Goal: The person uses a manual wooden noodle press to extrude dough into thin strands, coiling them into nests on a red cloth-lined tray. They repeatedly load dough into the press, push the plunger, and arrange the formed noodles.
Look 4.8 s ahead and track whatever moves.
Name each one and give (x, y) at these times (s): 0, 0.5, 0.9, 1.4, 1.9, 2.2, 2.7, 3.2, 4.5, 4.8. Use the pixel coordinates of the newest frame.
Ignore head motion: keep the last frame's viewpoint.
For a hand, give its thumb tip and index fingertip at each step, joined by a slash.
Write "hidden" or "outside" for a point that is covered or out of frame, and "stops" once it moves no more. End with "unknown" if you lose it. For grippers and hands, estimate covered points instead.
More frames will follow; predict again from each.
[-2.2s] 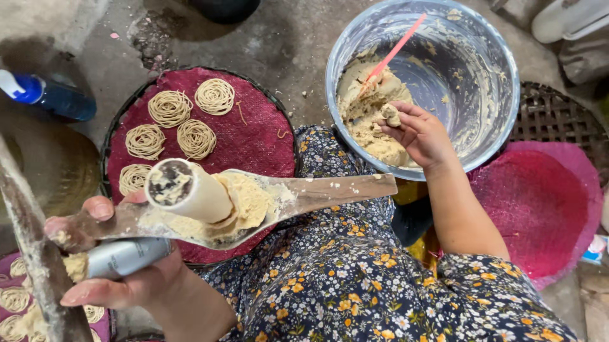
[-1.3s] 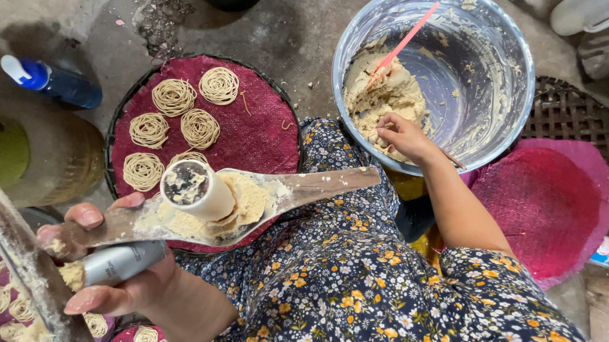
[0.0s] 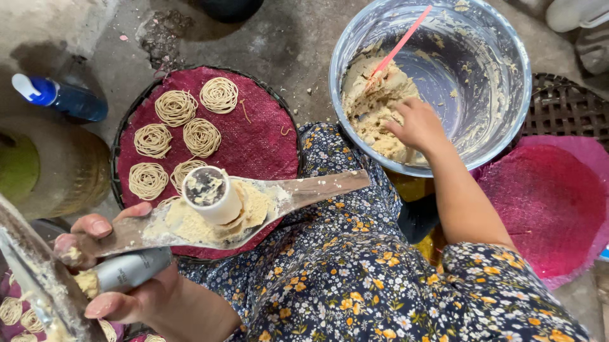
wooden press plunger with white peg: (224, 211) (264, 192) (286, 184) (291, 173) (289, 172) (294, 172) (297, 160) (391, 121) (348, 129) (352, 125)
wooden press handle with metal cylinder: (50, 285) (126, 246) (182, 224) (191, 207) (185, 203) (191, 203) (230, 157) (370, 91) (350, 74) (359, 72)
wooden-handled knife: (446, 148) (442, 138) (434, 133) (421, 140) (460, 118) (435, 135) (434, 142) (512, 64) (532, 25) (542, 10)
lump of pale dough: (385, 144) (385, 144) (385, 144) (395, 141) (398, 136) (397, 141) (398, 138) (440, 87) (375, 62) (389, 77)
left hand: (96, 312)/(72, 240) (169, 251)/(136, 185) (200, 229)/(181, 173) (221, 210)/(205, 160) (220, 209)/(204, 165) (226, 204)/(210, 162) (263, 125)/(251, 111) (378, 96)/(375, 65) (357, 72)/(349, 58) (365, 68)/(360, 49)
right hand: (387, 132)/(397, 114) (455, 147)/(446, 143) (432, 137)/(424, 131) (417, 143)/(420, 138) (470, 124)/(466, 127) (434, 141)/(431, 141) (434, 144)/(432, 140) (533, 77)/(501, 55) (520, 37)/(520, 7) (549, 13)/outside

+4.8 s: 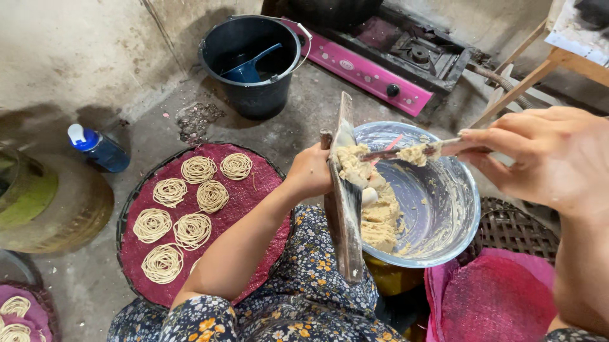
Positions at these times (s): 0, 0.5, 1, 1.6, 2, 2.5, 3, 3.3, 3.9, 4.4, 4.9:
wooden press plunger with white peg: (335, 211) (350, 203) (349, 205) (332, 213) (352, 198) (341, 199) (341, 196) (311, 197) (314, 198) (239, 206) (250, 176)
wooden press handle with metal cylinder: (344, 171) (332, 168) (327, 154) (346, 174) (350, 157) (332, 152) (304, 140) (217, 142) (204, 229) (225, 198) (215, 194)
wooden-handled knife: (447, 147) (444, 158) (413, 166) (430, 152) (374, 153) (395, 184) (412, 192) (399, 215) hidden hidden (354, 241)
lump of pale dough: (353, 161) (339, 156) (329, 146) (350, 165) (353, 149) (333, 148) (304, 133) (216, 139) (206, 232) hidden hidden
left hand: (349, 169)/(347, 156) (338, 170)/(336, 155) (333, 156)/(333, 145) (344, 171)/(342, 157) (341, 151)/(334, 144) (331, 153)/(325, 146) (308, 147)/(307, 137) (253, 164)/(255, 135) (225, 252)/(220, 175) (238, 220)/(232, 180) (238, 208)/(212, 157)
right hand: (459, 151)/(464, 136) (436, 164)/(443, 149) (420, 175)/(424, 162) (396, 171)/(393, 158) (403, 173)/(405, 162) (400, 188)/(407, 176) (423, 200)/(425, 186) (415, 201)/(418, 182) (335, 218)/(301, 170) (255, 259)/(232, 216) (271, 237)/(258, 177)

